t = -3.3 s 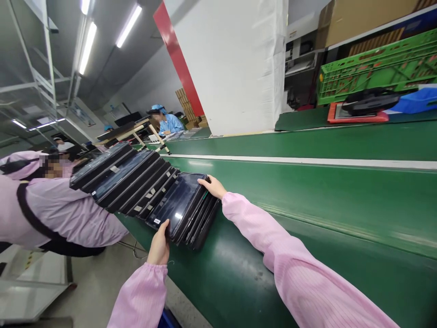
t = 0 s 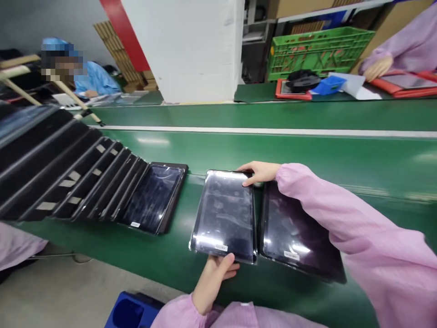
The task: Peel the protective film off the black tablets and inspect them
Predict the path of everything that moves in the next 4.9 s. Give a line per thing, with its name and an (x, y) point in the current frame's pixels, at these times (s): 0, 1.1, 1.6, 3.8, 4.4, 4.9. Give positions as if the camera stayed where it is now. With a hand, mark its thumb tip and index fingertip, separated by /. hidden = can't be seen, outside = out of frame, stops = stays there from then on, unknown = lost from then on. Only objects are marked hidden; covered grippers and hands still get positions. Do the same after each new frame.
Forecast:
black tablet: (297, 230) (303, 228) (316, 240) stops
black tablet: (225, 214) (236, 213) (243, 224) stops
clear protective film: (297, 230) (303, 228) (316, 240) stops
clear protective film: (225, 214) (236, 213) (243, 225) hidden (249, 233) (224, 232)
left hand: (233, 250)/(232, 254) (216, 226)/(209, 209) (205, 239)/(205, 221) unknown
right hand: (242, 186)/(234, 175) (310, 191)/(310, 182) (317, 200)/(317, 189) (289, 240)/(270, 235) (274, 193)/(280, 207) (271, 184)/(282, 207)

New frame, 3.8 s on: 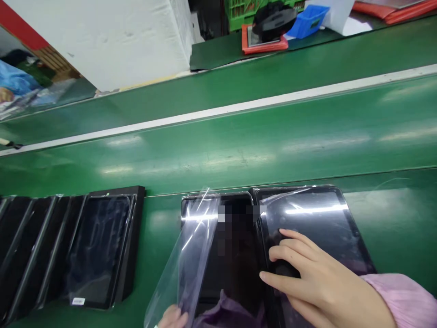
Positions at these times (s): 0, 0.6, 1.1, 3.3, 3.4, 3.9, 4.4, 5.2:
clear protective film: hidden (224, 262) (193, 267) (247, 283) (243, 284) (231, 312) outside (199, 275)
right hand: (287, 280)/(260, 279) (257, 210)/(268, 223) (250, 201)/(271, 221) (245, 231)/(278, 233) (250, 230)/(279, 242) unknown

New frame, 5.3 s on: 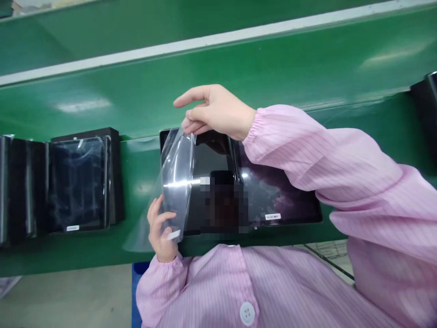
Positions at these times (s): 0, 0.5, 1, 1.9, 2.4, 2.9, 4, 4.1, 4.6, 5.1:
clear protective film: (279, 185) (279, 185) (279, 185) (246, 169) (239, 177) (229, 184) (277, 181) (277, 182) (312, 181) (314, 180)
clear protective film: (171, 190) (200, 183) stops
left hand: (170, 223)/(177, 216) (215, 228)/(225, 215) (263, 222)/(261, 219) (233, 219)/(238, 227) (237, 223)/(238, 234) (225, 227)/(236, 225) (216, 201)/(218, 185) (211, 200)/(209, 180) (180, 195)/(165, 177) (169, 195)/(151, 181)
right hand: (189, 117)/(175, 107) (260, 93)/(253, 81) outside (304, 125)/(304, 129) (309, 125)/(306, 126) (312, 113)/(310, 118) (305, 120)/(298, 124) (312, 122)/(305, 127) (322, 124)/(326, 132) (317, 127)/(325, 131)

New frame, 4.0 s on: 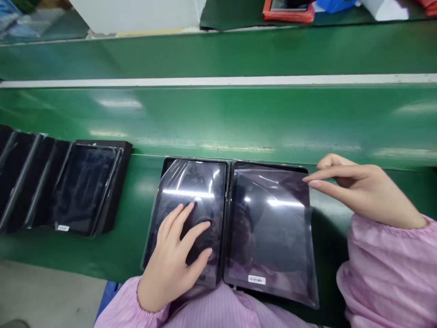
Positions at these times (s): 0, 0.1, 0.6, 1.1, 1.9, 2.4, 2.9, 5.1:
black tablet: (270, 228) (270, 228) (270, 228) (270, 228) (275, 239) (272, 269) (182, 242) (345, 233)
black tablet: (189, 219) (189, 219) (189, 219) (189, 219) (188, 228) (179, 228) (173, 234) (298, 210)
clear protective film: (271, 235) (272, 235) (312, 244) (315, 245) (265, 225) (266, 233) (194, 221) (310, 211)
clear protective film: (187, 221) (187, 221) (187, 221) (187, 221) (186, 234) (174, 235) hidden (290, 194)
left hand: (201, 242)/(206, 225) (196, 238)/(198, 216) (166, 225)/(156, 203) (155, 222)/(143, 202) (170, 217)/(159, 208) (167, 197)/(174, 201) (161, 227)/(173, 202) (288, 155)/(312, 174)
right hand: (308, 183)/(301, 182) (316, 186)/(308, 187) (327, 190)/(333, 196) (321, 191)/(331, 195) (305, 209)/(305, 196) (294, 207)/(289, 191) (222, 186)/(232, 172) (355, 213)/(361, 130)

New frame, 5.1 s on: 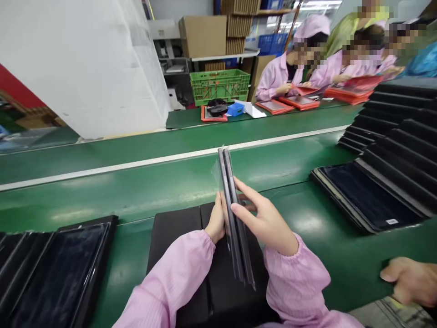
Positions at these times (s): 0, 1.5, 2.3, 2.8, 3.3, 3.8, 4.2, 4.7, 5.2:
black tablet: (239, 217) (241, 205) (247, 204) (246, 207) (248, 205) (246, 207) (247, 209) (245, 219) (249, 212)
black tablet: (231, 217) (234, 206) (238, 206) (237, 209) (238, 207) (236, 209) (237, 211) (235, 222) (239, 215)
clear protective film: (242, 217) (245, 205) (250, 205) (250, 208) (251, 205) (249, 207) (250, 209) (250, 220) (253, 212)
clear protective film: (223, 210) (228, 206) (231, 205) (229, 208) (231, 207) (229, 208) (230, 210) (229, 221) (232, 215)
right hand: (230, 206)/(228, 178) (237, 196)/(232, 173) (242, 195)/(236, 172) (242, 198)/(237, 175) (243, 198)/(237, 175) (243, 198)/(237, 175) (244, 201)/(237, 177) (243, 214)/(238, 183) (247, 209)/(241, 181)

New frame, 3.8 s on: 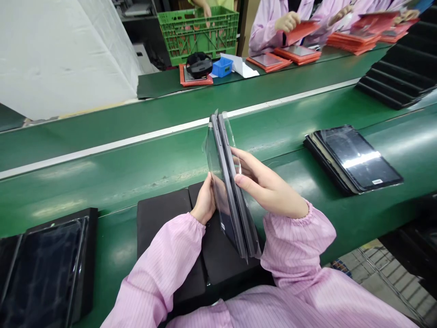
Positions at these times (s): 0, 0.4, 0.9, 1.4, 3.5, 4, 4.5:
black tablet: (237, 185) (238, 187) (236, 199) (238, 195) hidden hidden (206, 190)
black tablet: (227, 187) (228, 189) (226, 201) (228, 196) hidden hidden hidden
clear protective film: (241, 185) (242, 187) (242, 199) (244, 195) hidden hidden (206, 190)
clear protective film: (219, 187) (220, 189) (219, 201) (220, 197) hidden hidden hidden
right hand: (232, 176)/(225, 148) (234, 180)/(225, 150) (233, 195)/(225, 158) (238, 189)/(229, 156) unknown

